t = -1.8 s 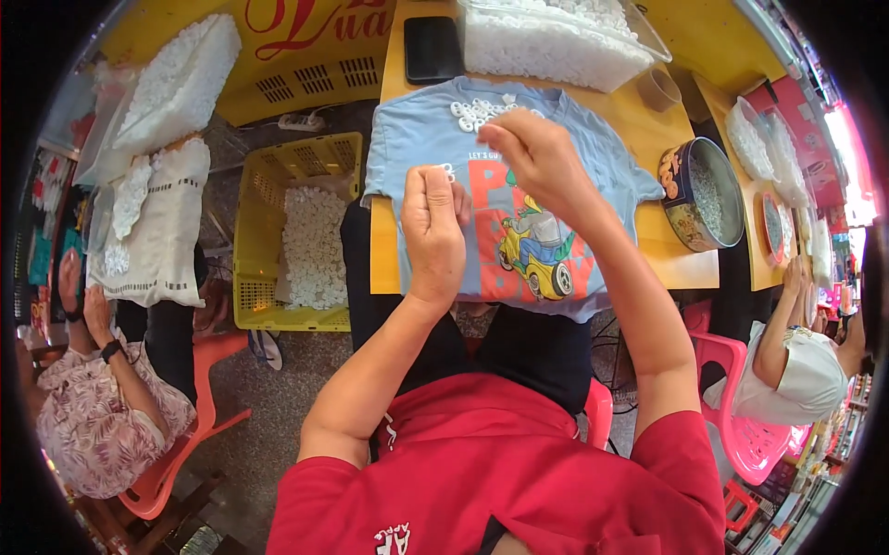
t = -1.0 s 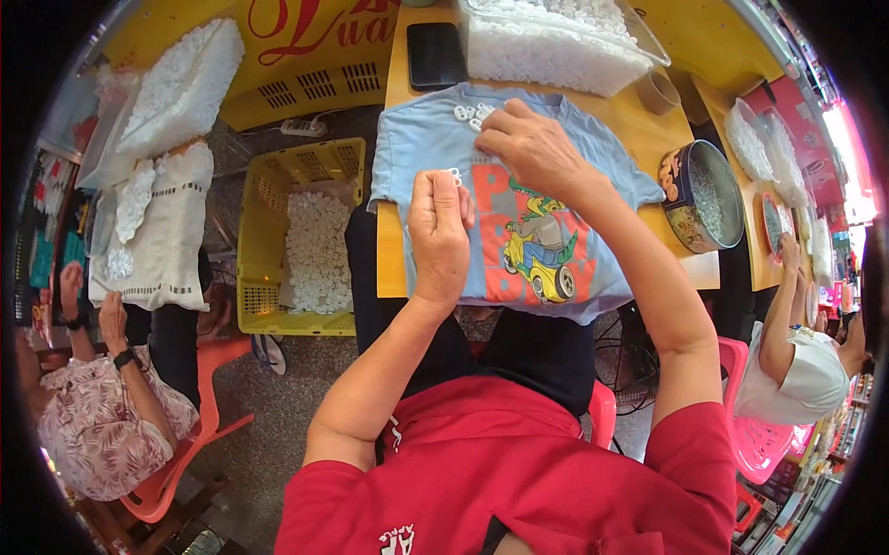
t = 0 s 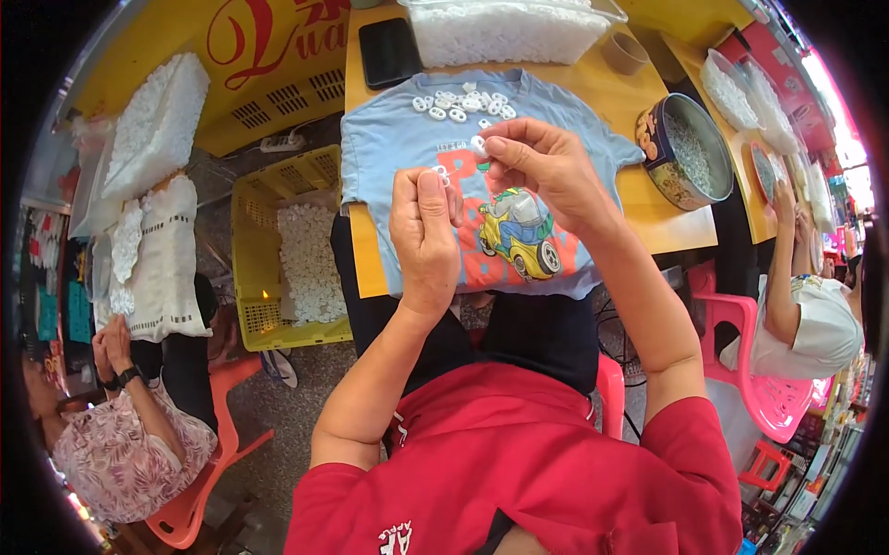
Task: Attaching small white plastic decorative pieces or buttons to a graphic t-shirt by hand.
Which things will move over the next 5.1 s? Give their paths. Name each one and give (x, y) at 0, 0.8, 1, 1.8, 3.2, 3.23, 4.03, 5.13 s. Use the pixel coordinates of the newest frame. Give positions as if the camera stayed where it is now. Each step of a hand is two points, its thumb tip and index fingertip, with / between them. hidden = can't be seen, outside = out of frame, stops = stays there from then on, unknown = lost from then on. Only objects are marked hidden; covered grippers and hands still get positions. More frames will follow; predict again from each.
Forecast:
small white plastic cord-lock insert: (440, 175) (447, 178) (444, 177) (438, 175) (463, 200) (463, 202) (470, 213) (465, 186)
white oval two-hole cord-lock shell: (479, 144) (470, 168) (469, 164) (459, 162) (465, 185) (466, 187) (470, 201) (463, 177)
left hand: (431, 175)/(445, 190) (438, 181)/(450, 190) (437, 179)/(447, 190) (431, 179)/(441, 189) (469, 210)/(457, 134) (471, 214)/(462, 132) (480, 222)/(503, 159) (461, 181)/(462, 192)
right hand: (496, 141)/(483, 140) (492, 172)/(476, 160) (488, 169)/(474, 154) (470, 173)/(468, 155) (492, 184)/(472, 170) (494, 187)/(472, 173) (491, 206)/(478, 191) (482, 178)/(471, 168)

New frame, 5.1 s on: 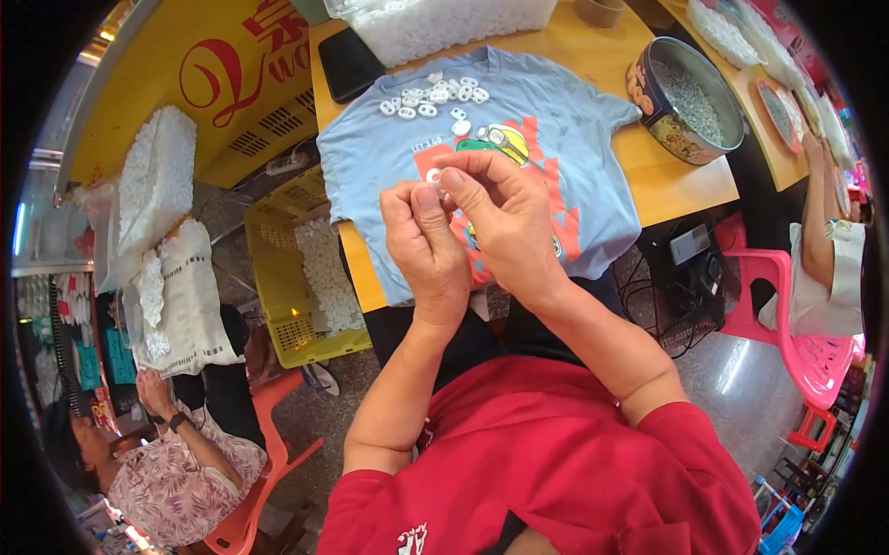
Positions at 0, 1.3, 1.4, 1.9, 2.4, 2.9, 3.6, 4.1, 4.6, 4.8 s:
small white plastic cord-lock insert: (435, 189) (433, 176) (433, 177) (406, 173) (423, 169) stops
white oval two-hole cord-lock shell: (435, 178) (460, 152) (460, 153) (485, 107) (510, 116) (505, 115) (498, 67) stops
left hand: (428, 185)/(435, 195) (415, 174)/(434, 183) (413, 174)/(433, 183) (388, 169)/(408, 177) (405, 164)/(423, 170) (399, 164)/(414, 169) (405, 170)/(411, 166) stops
right hand: (447, 178)/(438, 168) (476, 152)/(455, 145) (476, 151)/(454, 145) (497, 118)/(492, 107) (528, 115)/(493, 111) (523, 106)/(490, 109) (566, 64)/(561, 52) (582, 106)/(583, 101) (580, 149)/(575, 143) (581, 150)/(576, 143)

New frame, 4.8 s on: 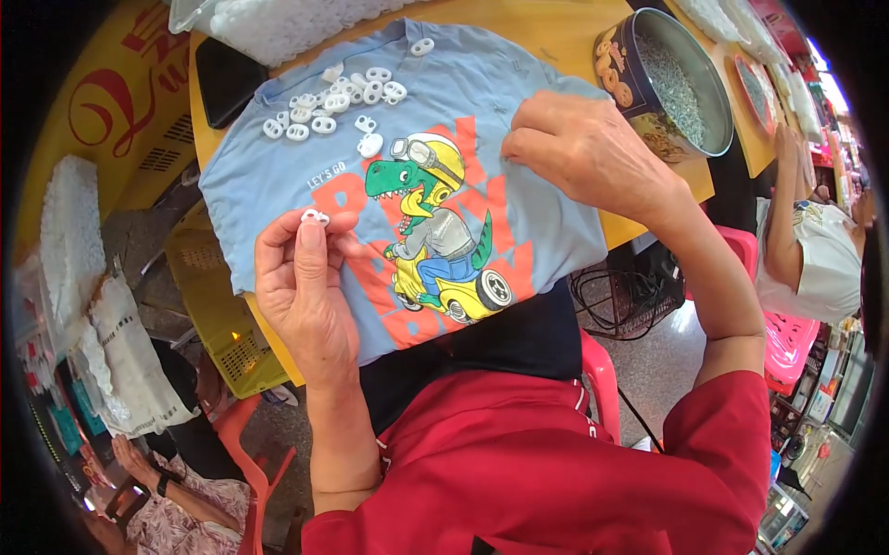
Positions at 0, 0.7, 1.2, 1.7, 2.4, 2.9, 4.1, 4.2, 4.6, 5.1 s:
small white plastic cord-lock insert: (315, 216) (329, 220) (353, 257) (362, 265) (361, 236) (369, 250) (395, 286) (393, 267) (393, 281) (427, 314)
tiny metal spring: (504, 160) (426, 194) (378, 251) (379, 271) (371, 234) (380, 250) (401, 290) (402, 271) (401, 284) (440, 324)
left hand: (308, 230)/(311, 211) (323, 234)/(324, 219) (344, 275)/(345, 249) (359, 287)/(354, 259) (361, 251)/(362, 242) (359, 269)/(367, 245) (393, 305)/(408, 293) (392, 283)/(408, 285) (380, 293)/(400, 304) (413, 328)/(430, 331)
right hand: (534, 155)/(529, 147) (443, 198)/(431, 182) (403, 247)/(376, 202) (405, 269)/(383, 212) (387, 237)/(373, 196) (405, 252)/(406, 232) (423, 311)/(431, 302) (419, 292)/(422, 281) (450, 294)/(461, 270) (466, 329)/(497, 326)

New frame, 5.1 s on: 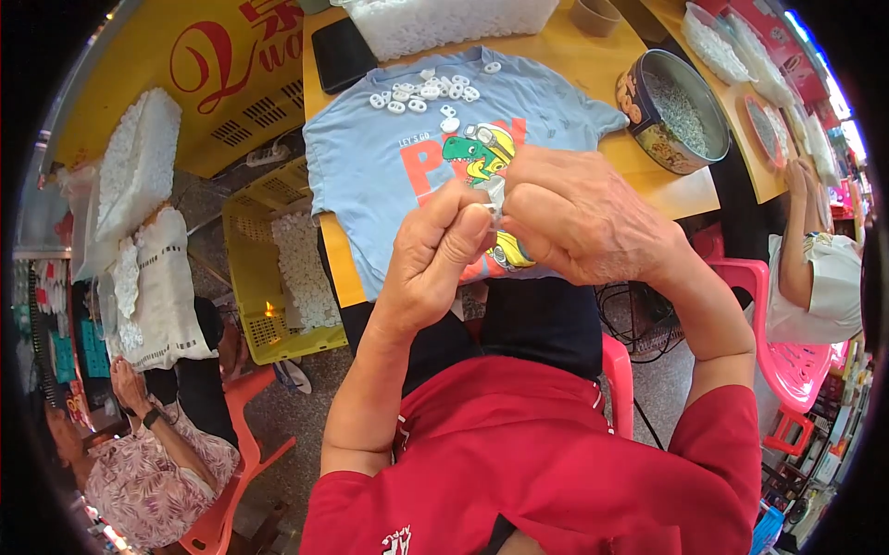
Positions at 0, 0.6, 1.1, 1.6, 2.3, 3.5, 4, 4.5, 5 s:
small white plastic cord-lock insert: (488, 208) (487, 194) (480, 191) (498, 204) (493, 200) (487, 199) (433, 166) (423, 165) (421, 166)
tiny metal spring: (496, 215) (494, 197) (486, 195) (505, 205) (498, 201) (494, 200) hidden hidden hidden
left hand: (477, 212)/(486, 230) (483, 201)/(491, 218) (470, 193)/(479, 218) (493, 211)/(494, 227) (492, 208)/(495, 220) (486, 206)/(496, 214) (430, 166)/(443, 185) (416, 166)/(430, 186) (414, 168)/(429, 186)
right hand: (514, 224)/(537, 216) (503, 222)/(523, 216) (514, 199)/(524, 187) (512, 202)/(526, 199) (500, 194)/(505, 198) (500, 193)/(504, 199) (483, 109)/(484, 114) (483, 94)/(491, 83) (494, 82)/(476, 83)

